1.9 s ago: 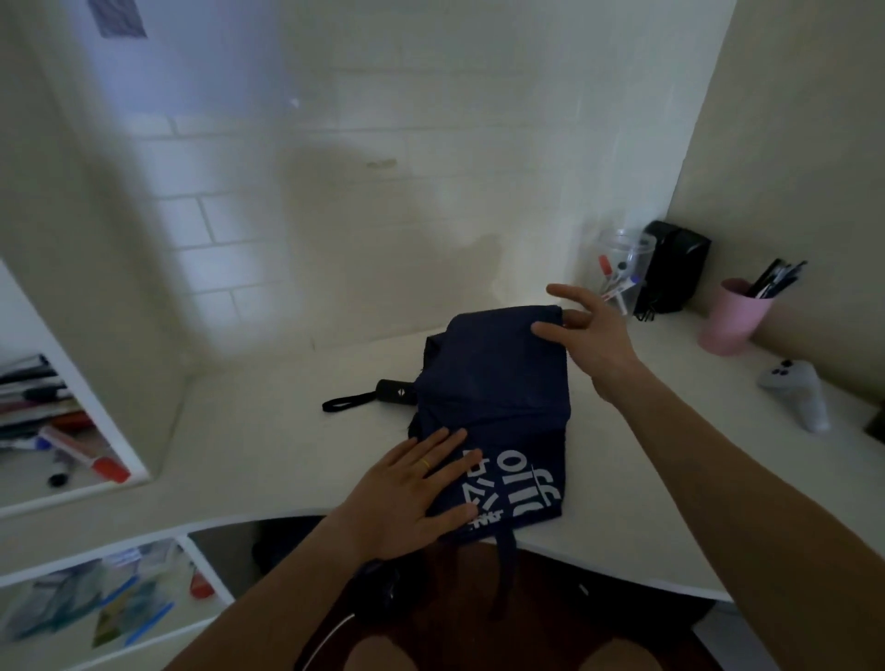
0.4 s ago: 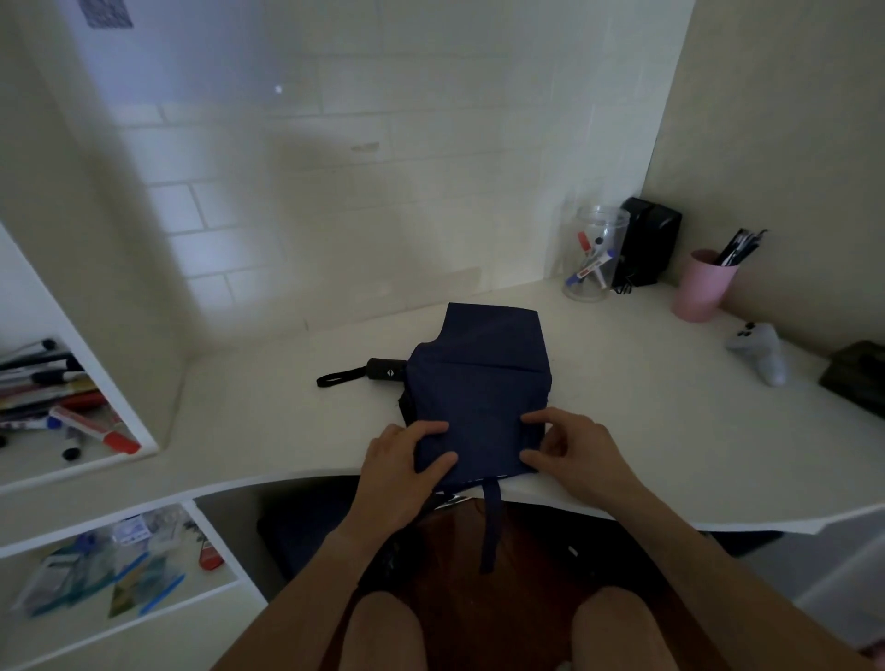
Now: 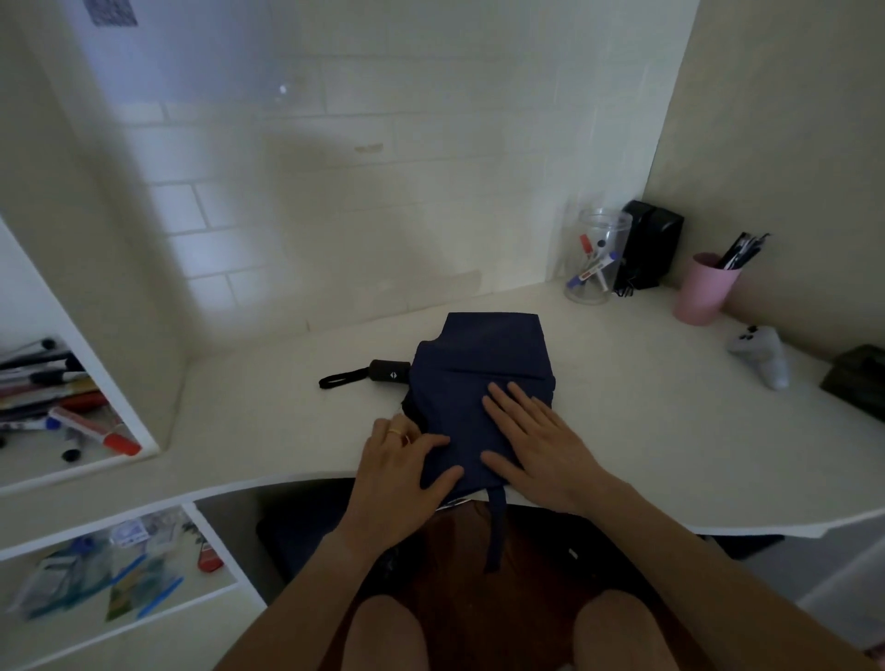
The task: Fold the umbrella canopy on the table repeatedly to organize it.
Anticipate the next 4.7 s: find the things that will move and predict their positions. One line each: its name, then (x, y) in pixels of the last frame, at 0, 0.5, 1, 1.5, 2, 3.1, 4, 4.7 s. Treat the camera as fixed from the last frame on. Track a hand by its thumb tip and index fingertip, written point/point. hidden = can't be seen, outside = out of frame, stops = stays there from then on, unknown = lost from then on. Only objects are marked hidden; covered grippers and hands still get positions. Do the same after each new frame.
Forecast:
left hand: (460, 467)/(444, 439) (462, 464)/(465, 411) (460, 468)/(461, 412) (460, 469)/(461, 413) (461, 439)/(441, 428) (444, 443)/(442, 416) (456, 467)/(464, 420) (464, 440)/(467, 402)
right hand: (483, 451)/(488, 397) (494, 456)/(493, 401) (516, 321)/(531, 316) (544, 338)/(538, 325) (534, 477)/(527, 463) (487, 419)/(483, 393) (536, 394)/(534, 384) (528, 372)/(528, 358)

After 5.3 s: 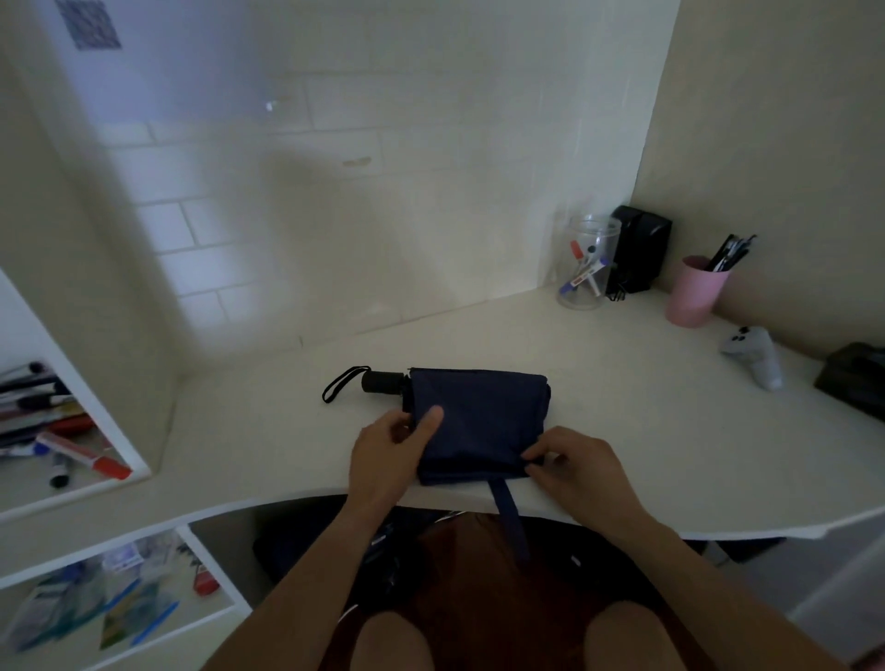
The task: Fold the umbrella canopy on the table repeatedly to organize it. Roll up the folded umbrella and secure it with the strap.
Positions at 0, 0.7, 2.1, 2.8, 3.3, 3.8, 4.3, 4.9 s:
navy blue folding umbrella: (473, 410) (470, 414) (471, 406) (469, 415) (471, 430) (475, 428) (478, 432) (483, 432)
left hand: (440, 413)/(428, 432) (437, 453)/(422, 415) (478, 441)/(472, 422) (470, 462)/(477, 426) (449, 414)/(457, 379) (448, 429)/(454, 403) (464, 431)/(468, 396) (467, 462)/(466, 451)
right hand: (527, 472)/(523, 464) (533, 455)/(527, 436) (477, 478)/(485, 424) (511, 416)/(497, 390) (521, 412)/(505, 403) (518, 427)/(505, 394) (525, 443)/(513, 411) (555, 445)/(531, 400)

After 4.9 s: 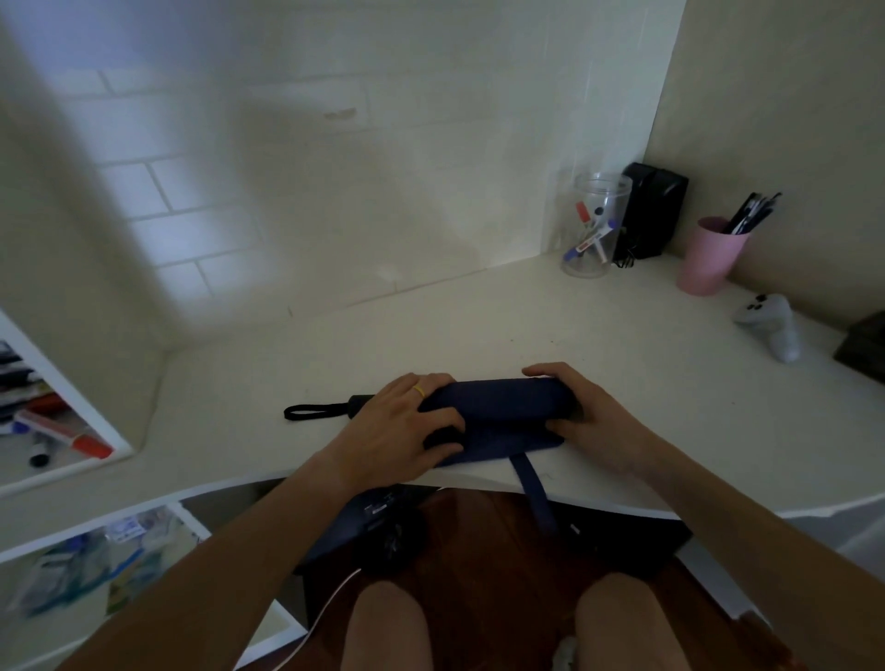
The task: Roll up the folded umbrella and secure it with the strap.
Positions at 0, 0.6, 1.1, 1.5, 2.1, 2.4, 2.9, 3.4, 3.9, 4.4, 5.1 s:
navy blue folding umbrella: (477, 410) (478, 415) (478, 422) (482, 430) (492, 425) (492, 421) (503, 415) (500, 440) (514, 437) (515, 333) (545, 304)
left hand: (459, 441)/(459, 429) (450, 406)/(463, 376) (459, 437)/(460, 412) (477, 439)/(479, 408) (486, 433)/(477, 399) (485, 430)/(476, 398) (496, 427)/(493, 382) (494, 458)/(502, 427) (498, 445)/(515, 423) (558, 303)/(536, 317) (575, 201)/(571, 242)
right hand: (553, 422)/(529, 376) (538, 409)/(524, 382) (541, 429)/(543, 412) (538, 468)/(544, 438) (574, 520)/(548, 474) (573, 527)/(560, 481) (536, 510)/(526, 498) (545, 436)/(549, 424) (549, 450)/(542, 426) (548, 369)/(592, 292) (600, 395)/(612, 366)

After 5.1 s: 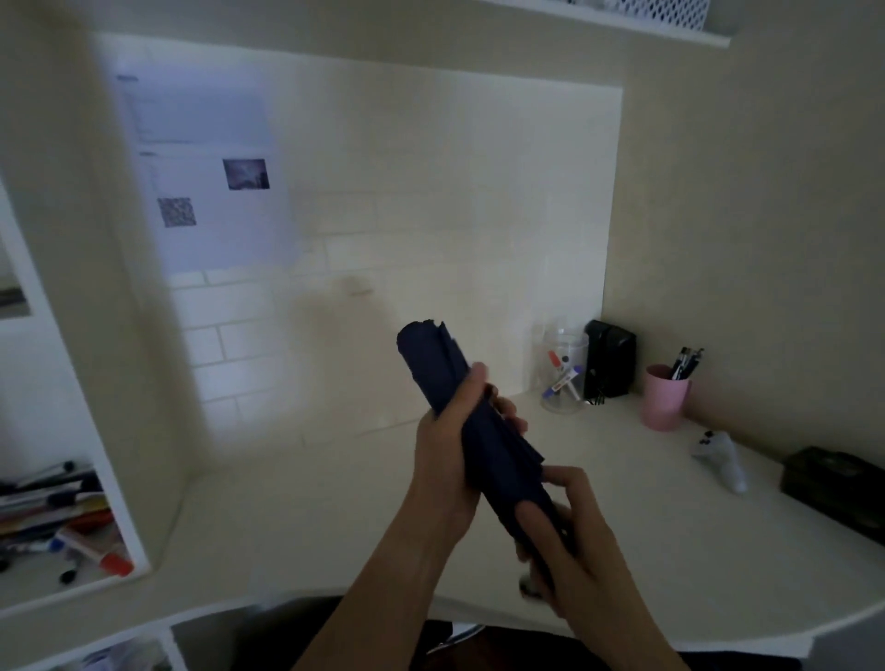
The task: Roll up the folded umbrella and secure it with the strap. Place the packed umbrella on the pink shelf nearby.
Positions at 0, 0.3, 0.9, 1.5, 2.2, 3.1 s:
navy blue folding umbrella: (484, 437) (477, 459) (497, 477) outside outside outside
left hand: (498, 374)/(500, 397) (441, 340)/(455, 363) (582, 488)/(559, 518) outside outside outside
right hand: (521, 501)/(530, 480) (539, 491)/(496, 523) (598, 547)/(590, 567) outside outside outside

